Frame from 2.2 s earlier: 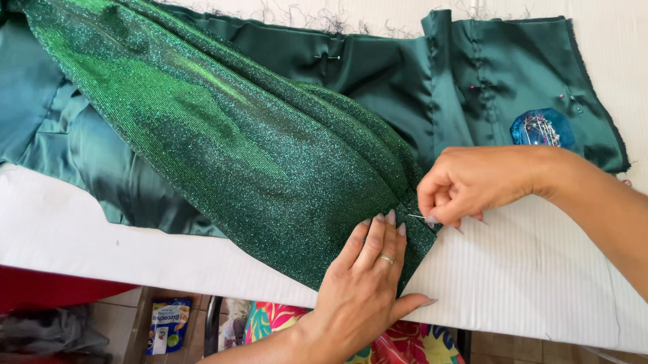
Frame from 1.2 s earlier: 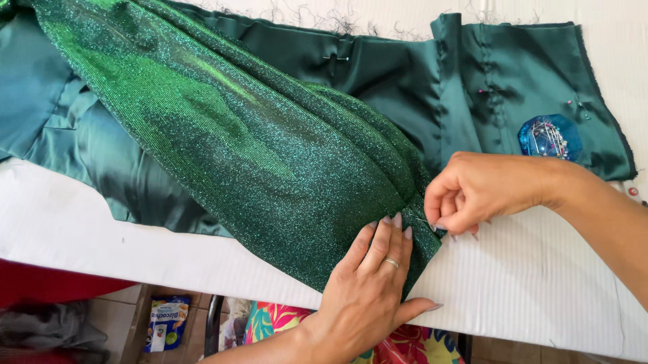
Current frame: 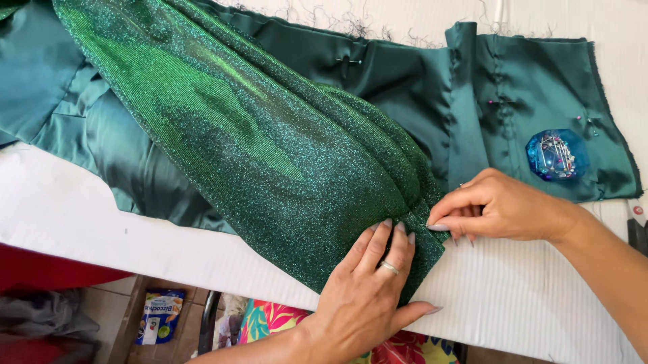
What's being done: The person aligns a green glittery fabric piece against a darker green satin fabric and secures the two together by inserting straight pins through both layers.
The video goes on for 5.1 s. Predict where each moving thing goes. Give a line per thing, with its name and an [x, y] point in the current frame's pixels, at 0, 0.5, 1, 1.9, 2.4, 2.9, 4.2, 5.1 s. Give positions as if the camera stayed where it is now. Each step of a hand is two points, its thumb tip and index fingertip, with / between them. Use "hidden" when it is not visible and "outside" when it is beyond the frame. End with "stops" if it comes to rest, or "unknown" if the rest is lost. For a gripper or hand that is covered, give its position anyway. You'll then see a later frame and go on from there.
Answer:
green glittery fabric piece: [261, 142] [262, 140] [262, 136] [262, 131] [265, 143] [268, 137] [285, 129] [270, 123]
left hand: [437, 310]/[411, 236] [439, 313]/[411, 234] [438, 311]/[411, 233] [436, 309]/[411, 236] [437, 316]/[415, 239] [288, 221]/[314, 191] [277, 175]/[298, 157] [261, 174]/[300, 133]
right hand: [438, 231]/[431, 230] [437, 233]/[436, 220] [434, 227]/[457, 207] [429, 225]/[459, 207] [438, 246]/[466, 237] [370, 310]/[387, 296] [383, 288]/[403, 282] [386, 284]/[391, 282]

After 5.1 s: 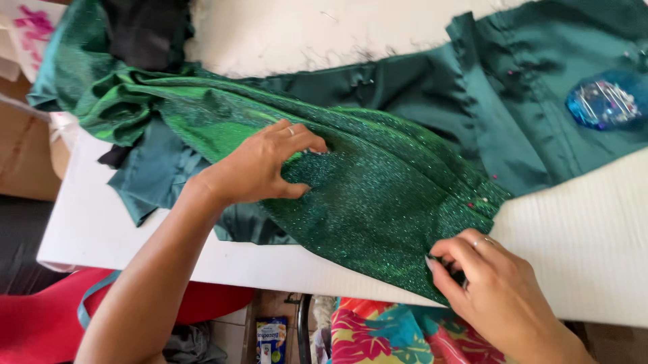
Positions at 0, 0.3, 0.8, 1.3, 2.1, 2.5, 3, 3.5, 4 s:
green glittery fabric piece: [299, 150] [315, 148] [317, 149] [325, 147] [337, 142] [337, 141] [343, 142] [342, 145] [328, 133]
left hand: [303, 190]/[324, 151] [316, 173]/[319, 170] [302, 153]/[310, 151] [308, 146]/[324, 150] [322, 129]/[320, 133] [328, 127]/[315, 132] [333, 123]/[321, 128] [342, 123]/[328, 125] [407, 189]/[403, 180]
right hand: [433, 263]/[436, 260] [438, 256]/[441, 259] [437, 258]/[452, 234] [451, 246]/[451, 232] [459, 232]/[473, 224] [465, 229]/[468, 220] [466, 227]/[468, 224] [456, 226]/[448, 215] [453, 233]/[458, 219]

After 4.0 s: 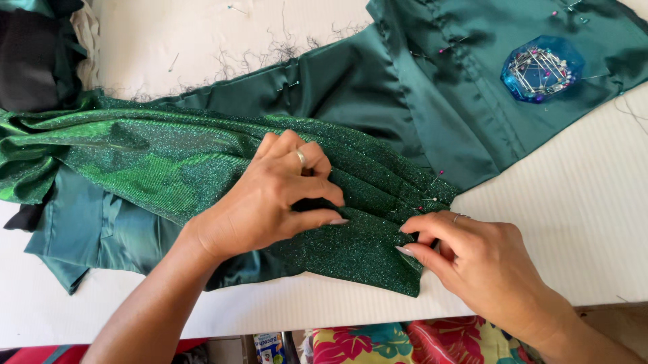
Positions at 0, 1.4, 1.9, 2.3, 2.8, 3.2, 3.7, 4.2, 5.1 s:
green glittery fabric piece: [248, 167] [229, 175] [210, 190] [225, 192] [233, 192] [221, 186] [205, 196] [203, 188] [226, 194]
left hand: [345, 219]/[340, 208] [380, 343]/[385, 244] [355, 337]/[370, 260] [323, 271]/[326, 261] [343, 248]/[334, 236] [343, 230]/[324, 226] [330, 251]/[327, 245] [301, 228]/[315, 234] [331, 345]/[318, 320]
right hand: [408, 248]/[410, 234] [434, 243]/[435, 234] [402, 251]/[388, 237] [373, 307]/[378, 250] [379, 246]/[393, 238] [394, 235]/[387, 219] [379, 242]/[419, 251] [396, 242]/[413, 225] [400, 238]/[399, 231]

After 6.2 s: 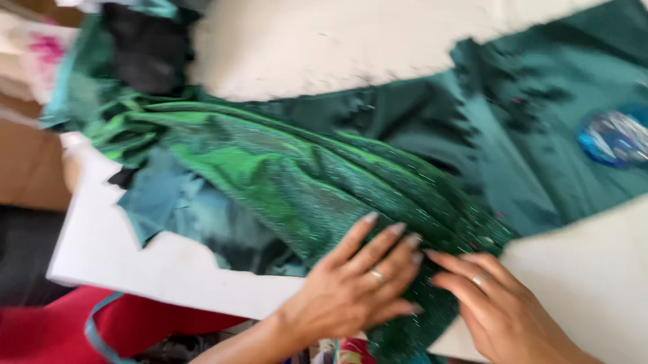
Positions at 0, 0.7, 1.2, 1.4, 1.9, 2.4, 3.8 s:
green glittery fabric piece: [299, 182] [318, 191] [310, 192] [311, 191] [316, 186] [298, 198] [297, 182]
left hand: [421, 313]/[420, 260] [188, 126]/[183, 109] [180, 130]/[186, 113] [192, 123]/[195, 112] [443, 339]/[419, 266] [412, 349]/[400, 299] [468, 360]/[433, 265]
right hand: [464, 292]/[434, 279] [473, 258]/[457, 224] [450, 297]/[431, 283] [464, 293]/[429, 281] [461, 291]/[435, 283] [458, 297]/[433, 285] [618, 142]/[614, 132]

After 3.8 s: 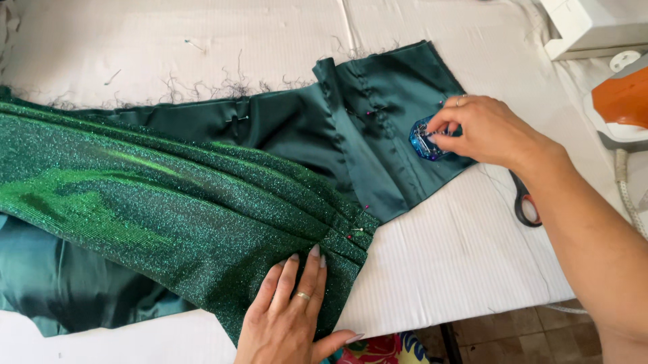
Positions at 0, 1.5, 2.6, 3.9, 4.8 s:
green glittery fabric piece: [167, 197] [165, 206] [166, 206] [160, 202] [152, 201]
straight pin: hidden [441, 103] [324, 236] [324, 242] [322, 243]
left hand: [361, 339]/[323, 260] [366, 352]/[330, 262] outside/[331, 264] [363, 352]/[316, 269] [359, 351]/[311, 272]
right hand: [436, 141]/[433, 135] [447, 100]/[444, 95] [333, 238]/[328, 233] [331, 246]/[343, 245] [330, 247]/[341, 245]

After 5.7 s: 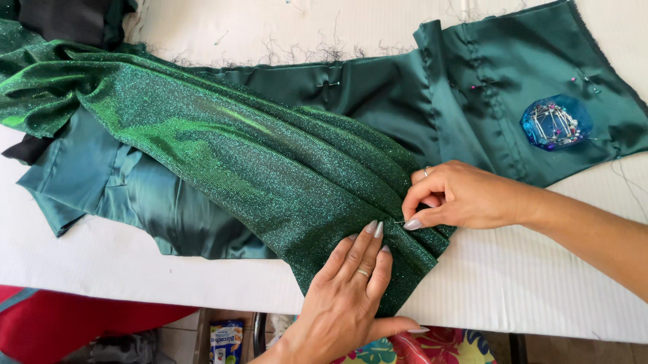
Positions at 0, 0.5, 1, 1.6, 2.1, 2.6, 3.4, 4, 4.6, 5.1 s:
green glittery fabric piece: [243, 154] [248, 151] [251, 152] [251, 152] [246, 158] [249, 169] [253, 174] [267, 156] [275, 154] [274, 159]
left hand: [424, 334]/[386, 251] [426, 333]/[385, 251] [426, 331]/[384, 252] [427, 331]/[384, 253] [412, 319]/[389, 249] [385, 338]/[385, 235] [310, 270]/[307, 251] [292, 220]/[302, 192] [274, 196]/[276, 199] [271, 203]/[271, 197]
right hand: [409, 228]/[411, 226] [406, 229]/[411, 226] [405, 228]/[409, 225] [403, 226]/[405, 223] [414, 239]/[410, 225] [410, 316]/[401, 240] [365, 310]/[379, 291] [369, 284]/[378, 265] [375, 284]/[382, 272] [379, 289]/[386, 283]

